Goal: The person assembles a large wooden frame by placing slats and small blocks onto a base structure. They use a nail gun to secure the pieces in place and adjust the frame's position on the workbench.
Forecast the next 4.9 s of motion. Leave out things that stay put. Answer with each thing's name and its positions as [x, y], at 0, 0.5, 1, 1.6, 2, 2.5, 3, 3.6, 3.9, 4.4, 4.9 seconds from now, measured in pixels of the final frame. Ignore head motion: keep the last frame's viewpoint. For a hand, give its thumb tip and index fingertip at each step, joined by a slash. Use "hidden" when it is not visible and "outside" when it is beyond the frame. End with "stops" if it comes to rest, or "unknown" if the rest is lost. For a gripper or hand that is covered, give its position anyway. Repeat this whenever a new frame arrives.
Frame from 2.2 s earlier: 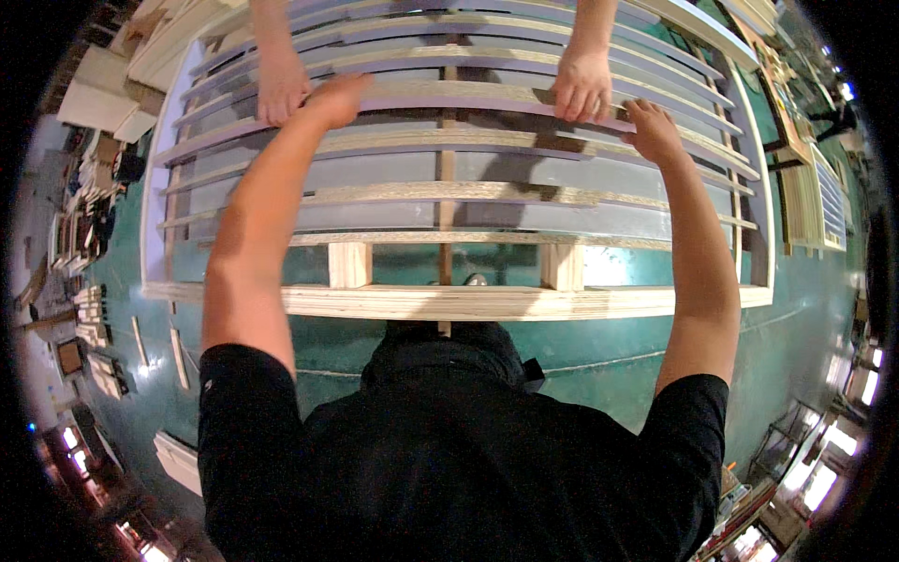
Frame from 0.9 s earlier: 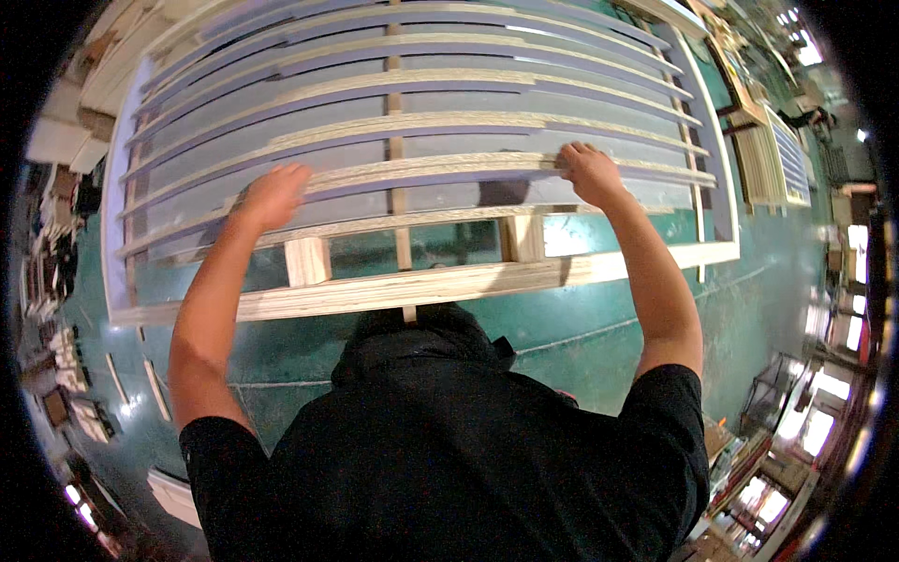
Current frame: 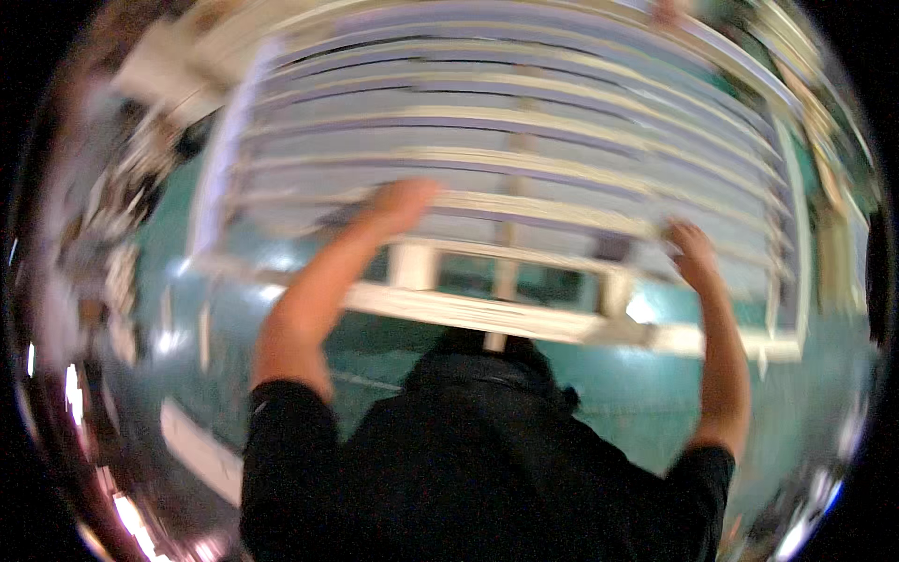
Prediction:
long purple-faced wooden slat: hidden hidden hidden hidden [526, 83] [538, 130] [534, 167] stops
left hand: [429, 200]/[432, 192] [442, 209]/[454, 192] [438, 211]/[448, 192] [440, 205]/[450, 196] [442, 213]/[447, 196] [470, 135]/[475, 104] [453, 168]/[457, 144] stops
right hand: [677, 247]/[671, 229] [723, 253]/[722, 245] [727, 264]/[727, 241] [681, 252]/[695, 233] [667, 243]/[686, 222] [679, 184]/[678, 162] [657, 199]/[658, 188] [691, 208]/[703, 192] [690, 212]/[705, 201] [672, 210]/[679, 190] [703, 206]/[700, 200]

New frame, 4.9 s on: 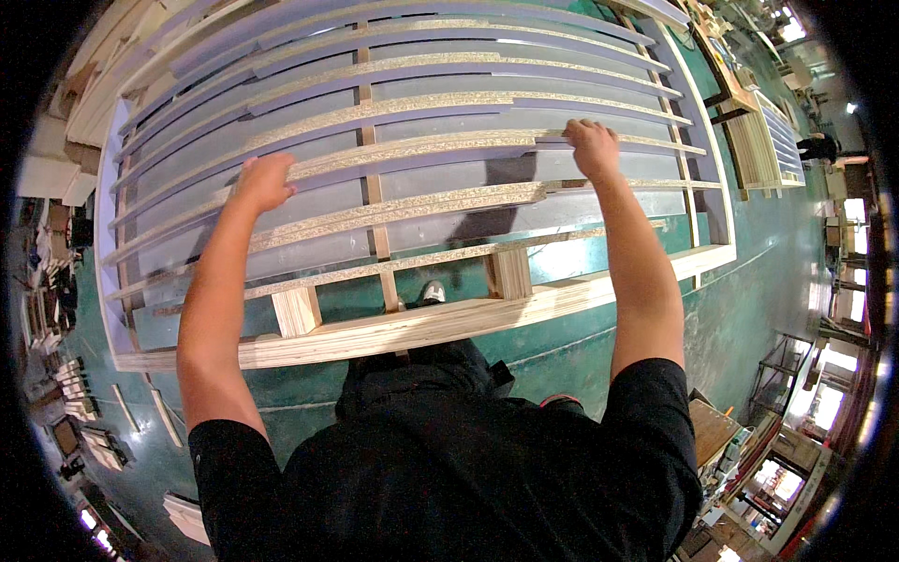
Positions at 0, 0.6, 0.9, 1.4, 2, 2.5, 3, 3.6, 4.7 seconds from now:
long purple-faced wooden slat: hidden [356, 40] [356, 40] [372, 105] [370, 108] [364, 110] [353, 115] [368, 115] [373, 114]
left hand: [291, 190]/[289, 163] [300, 186]/[293, 159] [304, 132]/[298, 106] [311, 125]/[317, 99] [327, 122]/[326, 99] [297, 127]/[280, 98] [249, 150]/[239, 142] [227, 164]/[218, 145] [304, 136]/[307, 117]
right hand: [577, 138]/[572, 132] [595, 129]/[592, 119] [559, 97]/[559, 69] [546, 99]/[541, 85] [543, 99]/[538, 79] [522, 97]/[517, 80] [536, 98]/[522, 87] [527, 98]/[510, 83] [520, 106]/[522, 87]

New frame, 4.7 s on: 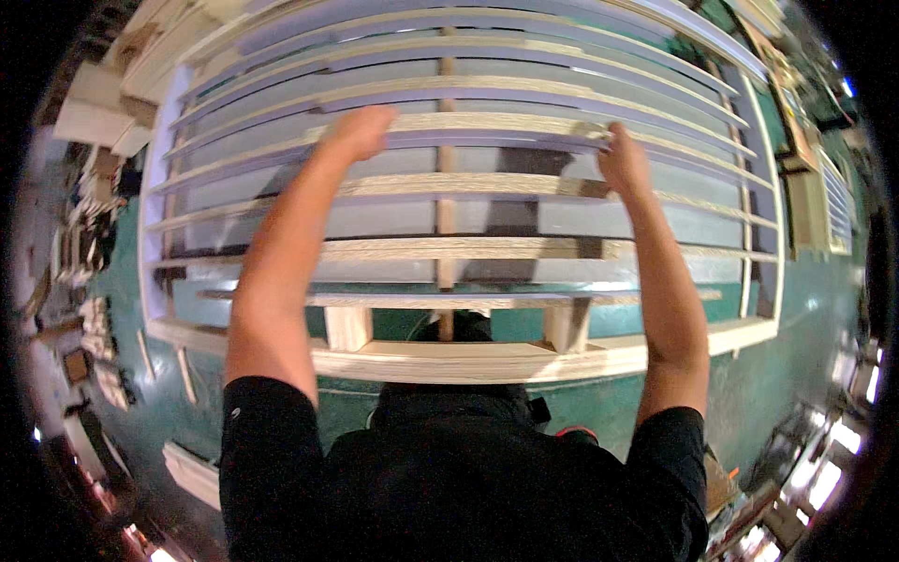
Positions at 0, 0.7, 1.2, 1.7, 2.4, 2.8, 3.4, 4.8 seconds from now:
long purple-faced wooden slat: [452, 129] [447, 129] [443, 130] [404, 141] hidden hidden hidden hidden
yellow pneumatic nail gun: hidden hidden hidden hidden [611, 536] [615, 532] [603, 517] hidden
left hand: [377, 142]/[383, 123] [368, 146]/[375, 113] [373, 145]/[375, 123] [385, 136]/[390, 109] [541, 387]/[536, 382] [465, 419]/[460, 409] [450, 435]/[441, 427] outside
right hand: [605, 150]/[608, 129] [616, 135]/[606, 126] [619, 137]/[609, 128] [622, 305]/[628, 291] [525, 500]/[528, 499] [598, 516]/[604, 513] [598, 516]/[607, 514] [560, 461]/[565, 461]

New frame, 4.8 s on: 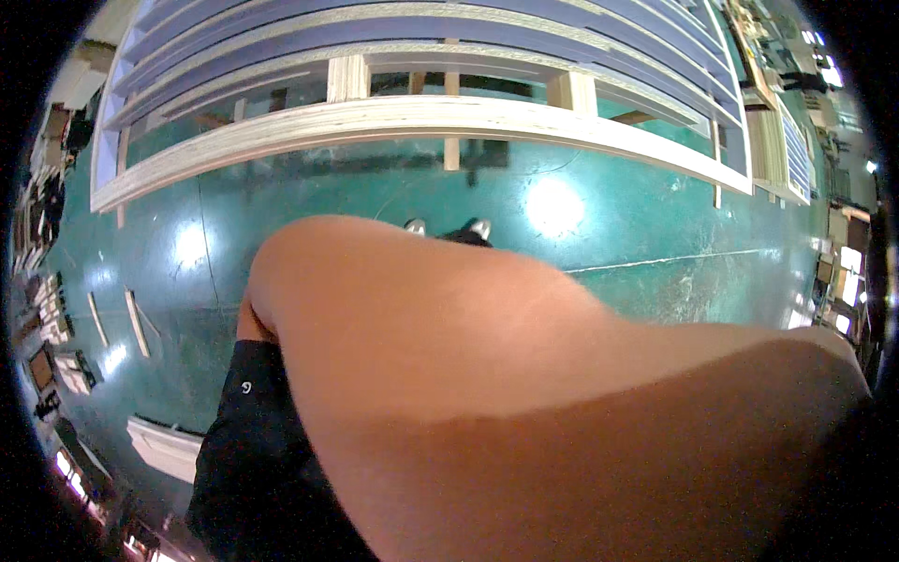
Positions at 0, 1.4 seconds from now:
right hand: [555, 333]/[559, 334] [636, 110]/[616, 87]

